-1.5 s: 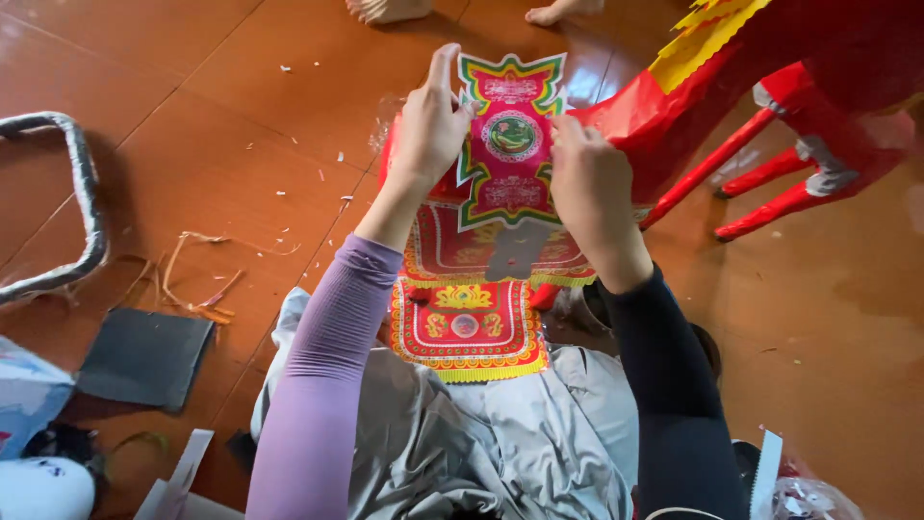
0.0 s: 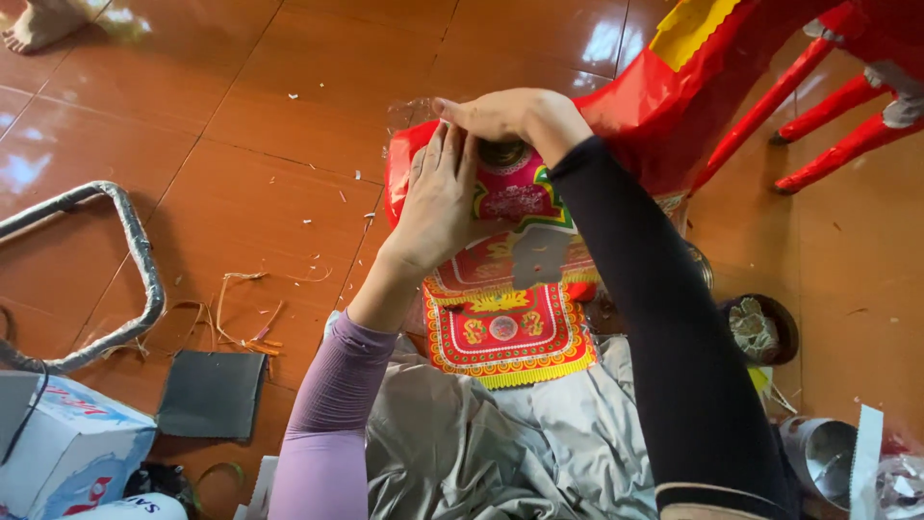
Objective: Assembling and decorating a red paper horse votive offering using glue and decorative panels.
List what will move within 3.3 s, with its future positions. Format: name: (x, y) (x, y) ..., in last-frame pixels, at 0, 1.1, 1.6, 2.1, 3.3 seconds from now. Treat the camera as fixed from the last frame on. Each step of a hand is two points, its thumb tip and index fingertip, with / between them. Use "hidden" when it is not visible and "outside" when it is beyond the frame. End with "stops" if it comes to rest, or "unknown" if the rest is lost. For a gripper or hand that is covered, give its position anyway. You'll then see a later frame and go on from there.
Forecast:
pink saddle decoration with green border: (513, 173) (504, 169) (463, 191) stops
left hand: (509, 226)/(467, 125) (471, 232)/(442, 121) (267, 341)/(227, 324) (183, 511)/(176, 515) outside
right hand: (438, 105)/(446, 114) (557, 223)/(547, 166) (550, 376)/(548, 368) (535, 380)/(532, 366) (535, 377)/(533, 361)

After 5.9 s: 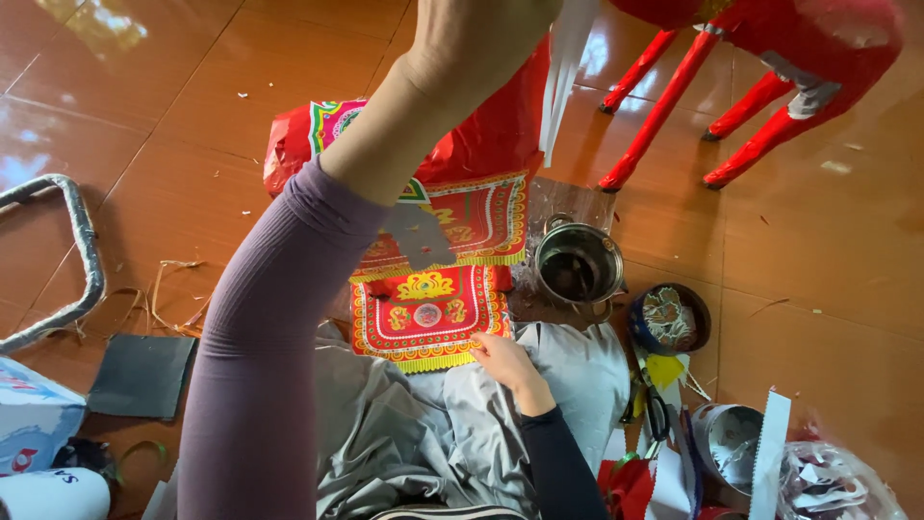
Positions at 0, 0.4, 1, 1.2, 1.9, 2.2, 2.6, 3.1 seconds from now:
right hand: (472, 350)/(474, 336) (481, 351)/(479, 338) (634, 355)/(635, 353) (682, 357)/(682, 366) (706, 329)/(709, 330) (703, 323)/(709, 329) (660, 270)/(663, 268) (564, 264)/(569, 266)

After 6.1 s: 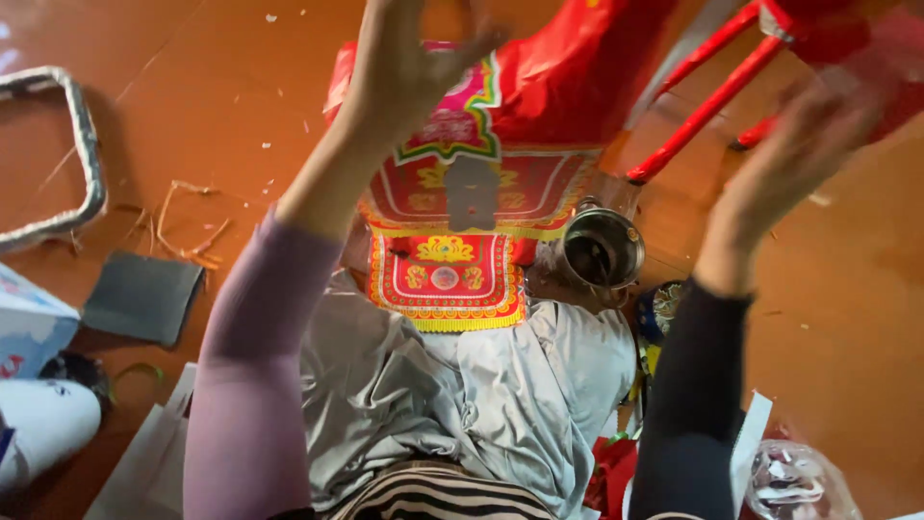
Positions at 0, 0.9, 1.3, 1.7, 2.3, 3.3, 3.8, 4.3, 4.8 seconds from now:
red paper horse: (513, 116) (496, 131) (512, 96) (511, 80) (537, 91) (554, 53) stops
rounded decorative panel with white back: outside outside outside outside outside outside outside (879, 512) (591, 305)
left hand: (473, 82)/(443, 66) (474, 294)/(474, 278) (459, 277)/(465, 264) (430, 222)/(420, 195) (423, 203)/(418, 187) (375, 255)/(363, 248) (338, 262)/(326, 253) (348, 258)/(347, 243) (433, 239)/(440, 247)
right hand: (779, 97)/(822, 73) (540, 225)/(539, 214) (532, 219)/(535, 204) (507, 224)/(516, 216) (506, 221)/(522, 216) outside outside outside (504, 325)/(495, 309)

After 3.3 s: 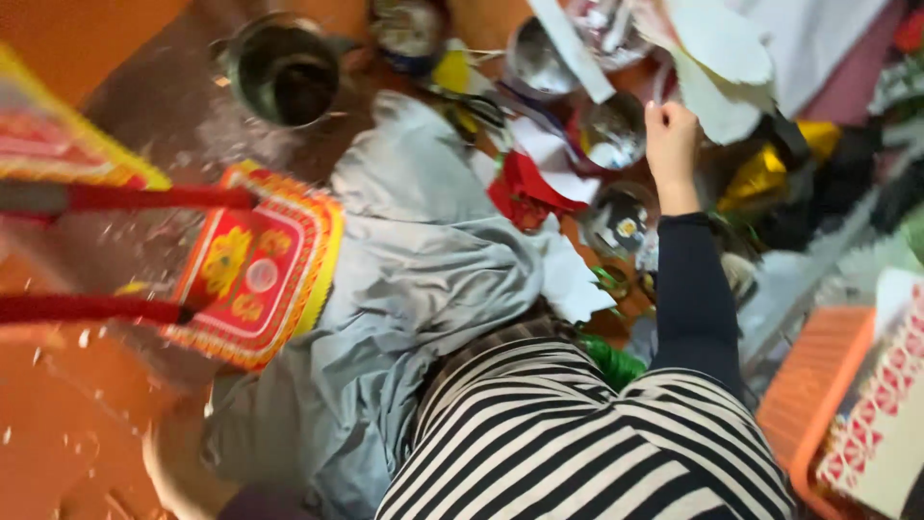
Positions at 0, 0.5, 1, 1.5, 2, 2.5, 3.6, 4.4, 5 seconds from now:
rounded decorative panel with white back: (715, 40) (685, 29) outside (324, 212) (244, 298) (292, 295) (280, 294) (284, 302) (298, 275)
thin glue stick: hidden hidden hidden hidden hidden hidden (316, 206) (272, 249) (218, 354)
left hand: (204, 389)/(192, 394) (202, 427)/(188, 434) (193, 433)/(172, 427) (193, 330)/(214, 314) (168, 339)/(205, 306) (245, 333)/(236, 320) (266, 350)/(224, 327) (254, 340)/(233, 326) (275, 341)/(279, 342)
right hand: (648, 104)/(655, 118) (656, 75)/(659, 61) (679, 5)/outside (327, 307)/(299, 317) (318, 367)/(291, 398) (317, 146)/(317, 143) (352, 201)/(336, 196) (324, 246)/(303, 239) (273, 335)/(248, 339)

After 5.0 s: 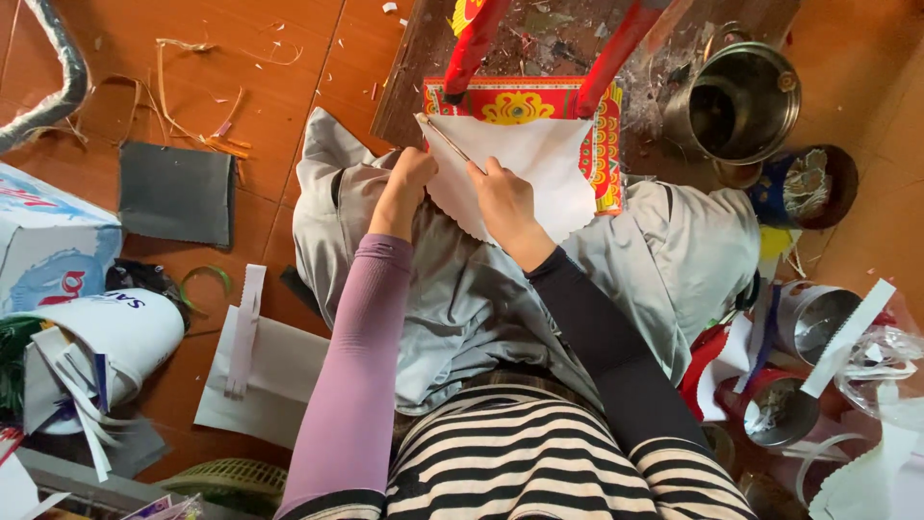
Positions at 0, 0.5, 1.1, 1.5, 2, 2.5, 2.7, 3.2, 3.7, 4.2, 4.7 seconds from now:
rounded decorative panel with white back: (523, 170) (503, 167) (503, 166) (496, 164) (504, 164) (502, 166) (502, 173) (540, 172) (529, 199) (461, 191) (468, 201)
thin glue stick: (449, 142) (453, 199) (573, 184) (645, 175) (650, 167) (570, 139) hidden hidden hidden hidden hidden
left hand: (434, 165)/(433, 169) (408, 126)/(422, 130) (427, 140)/(429, 145) (428, 143)/(430, 145) (431, 147)/(433, 151) (431, 148)/(434, 151) (435, 151)/(437, 133) (492, 145)/(497, 109) (479, 130)/(490, 129) (427, 111)/(460, 95) (465, 116)/(500, 127)
right hand: (486, 186)/(472, 163) (501, 243)/(491, 226) (659, 192)/(646, 186) (676, 176)/(665, 176) (686, 175)/(671, 175) (616, 169)/(610, 165) (731, 185)/(726, 170) (538, 110)/(538, 92) (520, 129)/(517, 118) (477, 260)/(472, 250) (524, 264)/(517, 249)

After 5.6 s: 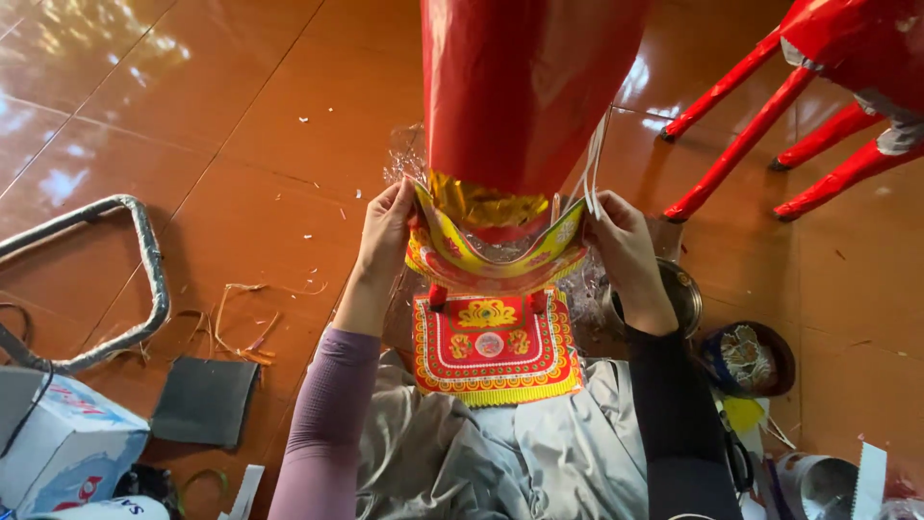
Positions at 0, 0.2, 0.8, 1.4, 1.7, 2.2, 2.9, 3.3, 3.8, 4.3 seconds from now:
red paper horse: (513, 116) (513, 116) (513, 116) (513, 116) (513, 116) (513, 116) (513, 116) (514, 159) (509, 156) (520, 154)
rounded decorative panel with white back: (498, 260) (498, 252) hidden hidden hidden hidden (481, 252) (466, 219) (479, 225) (479, 225)
left hand: (407, 185)/(423, 191) (408, 160)/(427, 178) (439, 167)/(444, 151) (411, 213)/(422, 206) (414, 209)/(428, 204) (414, 216)/(431, 216) (409, 226)/(411, 210) (434, 202)/(453, 177) (461, 279)/(454, 253) (454, 270)/(448, 253)
right hand: (592, 202)/(583, 212) (593, 179)/(584, 192) (573, 163)/(574, 149) (584, 163)/(584, 147) (581, 149)/(578, 136) (581, 185)/(576, 174) (578, 227)/(566, 215) (557, 244)/(547, 242) (530, 285)/(540, 258) (538, 276)/(548, 261)

